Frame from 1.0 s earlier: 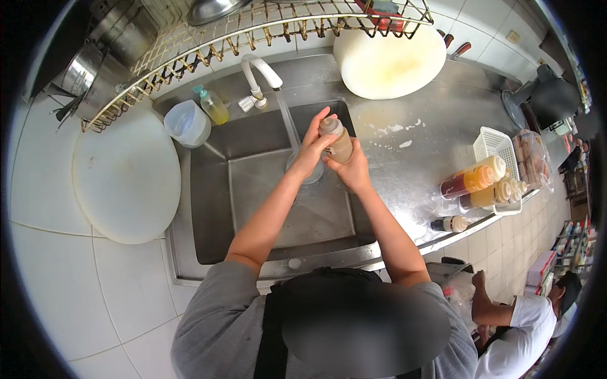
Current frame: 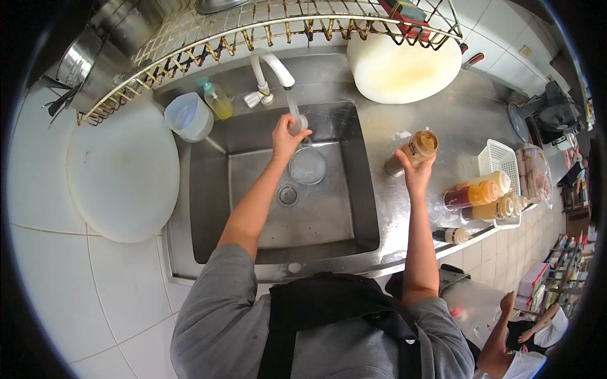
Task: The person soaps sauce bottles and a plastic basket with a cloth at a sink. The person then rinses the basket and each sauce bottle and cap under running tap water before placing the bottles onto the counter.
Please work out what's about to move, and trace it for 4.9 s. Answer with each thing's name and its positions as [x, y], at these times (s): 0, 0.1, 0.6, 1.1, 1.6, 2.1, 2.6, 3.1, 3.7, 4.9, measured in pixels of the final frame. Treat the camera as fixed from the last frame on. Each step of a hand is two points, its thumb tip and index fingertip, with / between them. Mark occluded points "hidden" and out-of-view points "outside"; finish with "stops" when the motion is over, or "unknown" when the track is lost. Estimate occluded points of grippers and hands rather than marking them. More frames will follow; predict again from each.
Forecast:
brown sauce squeeze bottle: [412, 153] [412, 153] [411, 153] [412, 152] [412, 151] [412, 151] [412, 151] [408, 155] [381, 181] [471, 221]
translucent nozzle cap: [298, 124] [298, 124] [294, 123] [288, 119] [295, 127] [294, 133] [295, 134] [311, 162] [370, 153] [463, 149]
left hand: [309, 131]/[291, 122] [309, 134]/[290, 126] [283, 117]/[287, 118] [280, 121]/[293, 115] [287, 123]/[299, 119] [300, 141]/[288, 121] [302, 137]/[288, 126] [317, 164]/[309, 155] [382, 168]/[388, 150] [483, 184]/[480, 135]
right hand: [398, 151]/[426, 144] [398, 152]/[426, 144] [399, 151]/[425, 142] [400, 151]/[423, 143] [399, 152]/[423, 141] [399, 152]/[422, 142] [399, 153]/[422, 143] [394, 161]/[414, 149] [371, 197]/[390, 165] [465, 237]/[469, 191]

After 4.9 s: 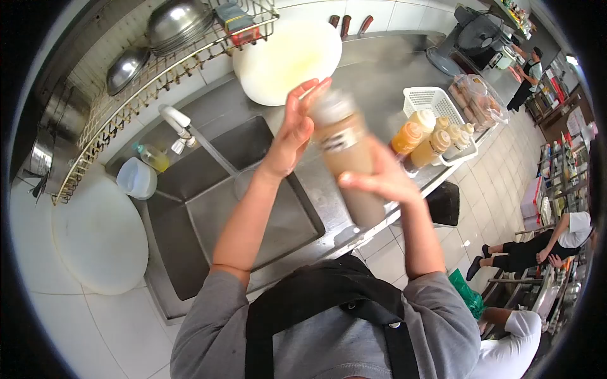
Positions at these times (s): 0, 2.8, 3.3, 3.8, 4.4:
brown sauce squeeze bottle: [349, 163] [430, 98] stops
translucent nozzle cap: [331, 105] [438, 87] stops
small dark sauce bottle: hidden hidden [235, 154] [418, 101] hidden
red-orange sauce squeeze bottle: [405, 141] [405, 141] [405, 141] [405, 141] [385, 142]

